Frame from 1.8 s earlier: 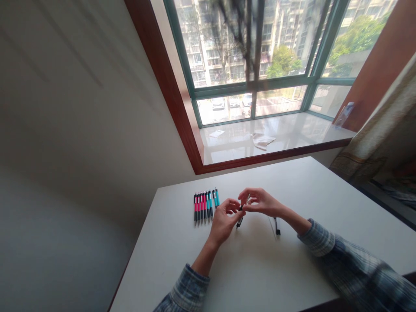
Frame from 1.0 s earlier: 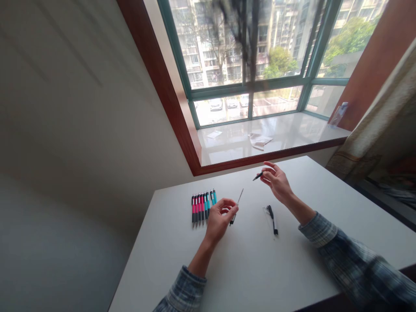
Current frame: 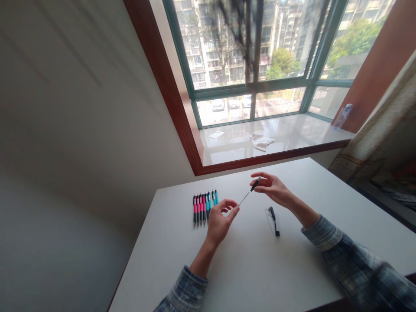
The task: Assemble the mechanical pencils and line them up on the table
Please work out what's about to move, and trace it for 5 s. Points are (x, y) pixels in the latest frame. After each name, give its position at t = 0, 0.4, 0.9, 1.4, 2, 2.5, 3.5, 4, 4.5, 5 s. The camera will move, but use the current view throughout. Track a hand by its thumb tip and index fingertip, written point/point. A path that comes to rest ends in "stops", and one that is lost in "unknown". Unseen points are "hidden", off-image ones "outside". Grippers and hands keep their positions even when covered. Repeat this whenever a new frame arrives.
white pencil barrel with black clip: (233, 211) (233, 212) (234, 211) (233, 213) (231, 210) (231, 209) (230, 209) (231, 208) (229, 203) (226, 198)
black pencil grip section: (255, 185) (252, 190) (246, 198) (246, 204) (245, 200) (243, 201) (243, 200) (243, 205) (241, 202) (237, 208)
left hand: (239, 207)/(238, 207) (240, 206)/(239, 207) (241, 206)/(241, 207) (242, 209)/(242, 207) (238, 207)/(239, 205) (238, 207)/(239, 206) (237, 205)/(238, 203) (238, 207)/(240, 203) (234, 205)/(235, 198) (228, 197)/(219, 184)
right hand: (255, 190)/(251, 177) (252, 194)/(248, 183) (248, 202)/(245, 193) (245, 203)/(248, 203) (250, 201)/(247, 196) (247, 201)/(250, 201) (246, 203)/(246, 200) (245, 205)/(252, 210) (243, 207)/(247, 209) (237, 214)/(242, 218)

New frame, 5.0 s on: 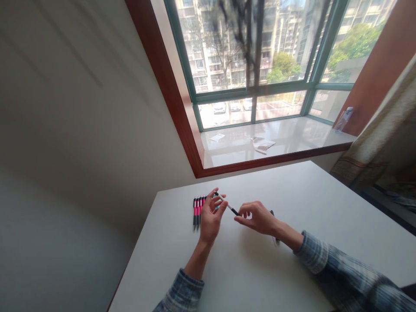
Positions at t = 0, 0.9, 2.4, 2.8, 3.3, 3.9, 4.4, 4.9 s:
black pencil grip section: (235, 212) (235, 224) (236, 225) (237, 219) stops
left hand: (226, 201)/(217, 189) (230, 204)/(222, 191) (230, 204)/(222, 190) (225, 201)/(225, 199) (223, 200)/(224, 198) (224, 200)/(224, 198) (221, 199)/(215, 193) (223, 199)/(216, 192)
right hand: (235, 219)/(240, 222) (234, 219)/(236, 226) (234, 221)/(236, 225) (234, 217)/(234, 221) (237, 213)/(234, 223) (234, 218)/(236, 225) (235, 214)/(229, 226) (234, 216)/(230, 228)

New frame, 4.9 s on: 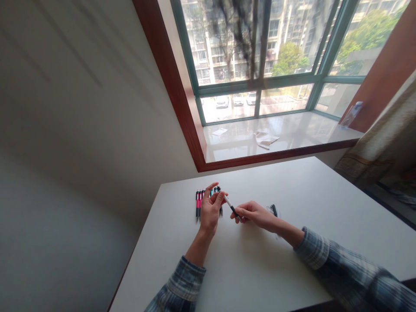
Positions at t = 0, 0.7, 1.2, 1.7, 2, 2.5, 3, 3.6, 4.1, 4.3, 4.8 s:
black pencil grip section: (235, 211) (232, 212) (232, 206) (224, 209) (223, 209) (222, 212) (222, 212) hidden hidden hidden hidden
black pencil grip section: (274, 211) (274, 211) (274, 211) (274, 211) (274, 211) (274, 211) (271, 209) (248, 205) (230, 204) (228, 203) (236, 202)
small silver cone tip: hidden hidden hidden hidden hidden hidden hidden hidden hidden (268, 209) (265, 199)
left hand: (225, 192)/(218, 185) (223, 192)/(217, 184) (203, 190)/(202, 187) (208, 192)/(209, 188) (210, 192)/(212, 189) (217, 197)/(222, 195) (218, 199)/(222, 197) (233, 203)/(233, 198) (237, 205)/(238, 204) (233, 201)/(237, 200) (239, 206)/(238, 200)
right hand: (236, 209)/(231, 220) (233, 217)/(233, 211) (235, 205)/(233, 202) (226, 208)/(224, 205) (227, 208)/(223, 205) (269, 207)/(263, 197) (271, 218)/(263, 201) (247, 215)/(240, 197) (250, 201)/(250, 198) (267, 198)/(267, 197) (265, 200)/(265, 199)

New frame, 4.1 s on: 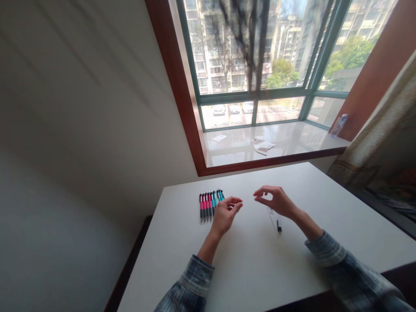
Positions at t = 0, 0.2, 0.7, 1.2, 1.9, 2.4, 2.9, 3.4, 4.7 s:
black pencil grip section: (234, 205) (232, 204) (240, 202) (244, 206) (246, 209) (246, 207) (246, 209) (247, 203) (243, 201)
white pencil barrel with black clip: (278, 224) (278, 224) (278, 224) (278, 224) (278, 224) (278, 224) hidden hidden (247, 211)
small silver cone tip: hidden (271, 208) (268, 198) (253, 204) (255, 208) (253, 207) (254, 210) (251, 210) hidden
left hand: (244, 203)/(243, 203) (240, 200)/(242, 199) (245, 205)/(244, 199) (250, 207)/(250, 206) (252, 209)/(253, 208) (252, 208)/(253, 207) (253, 209)/(254, 209) (251, 204)/(248, 200) (248, 204)/(247, 201)
right hand: (256, 200)/(254, 197) (270, 197)/(270, 197) (268, 199)/(267, 199) (255, 206)/(253, 203) (256, 203)/(257, 214) (255, 208)/(254, 208) (255, 206)/(257, 215) (254, 208)/(252, 211) (251, 224)/(246, 195)

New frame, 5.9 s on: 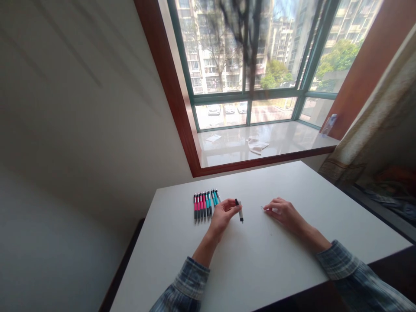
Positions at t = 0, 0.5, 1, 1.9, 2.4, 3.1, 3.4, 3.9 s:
thin pencil refill tube: (265, 222) (265, 222) (265, 222) (265, 222) (261, 214) (256, 205) (248, 194) (250, 183)
small white click mechanism piece: (264, 208) (266, 202) (247, 195) (241, 202) hidden hidden hidden hidden
right hand: (267, 210)/(264, 211) (267, 202)/(266, 204) (249, 194)/(246, 192) (244, 204)/(242, 203) (265, 220)/(262, 218) (261, 207)/(255, 204) (248, 195)/(246, 188) (249, 185)/(247, 186)

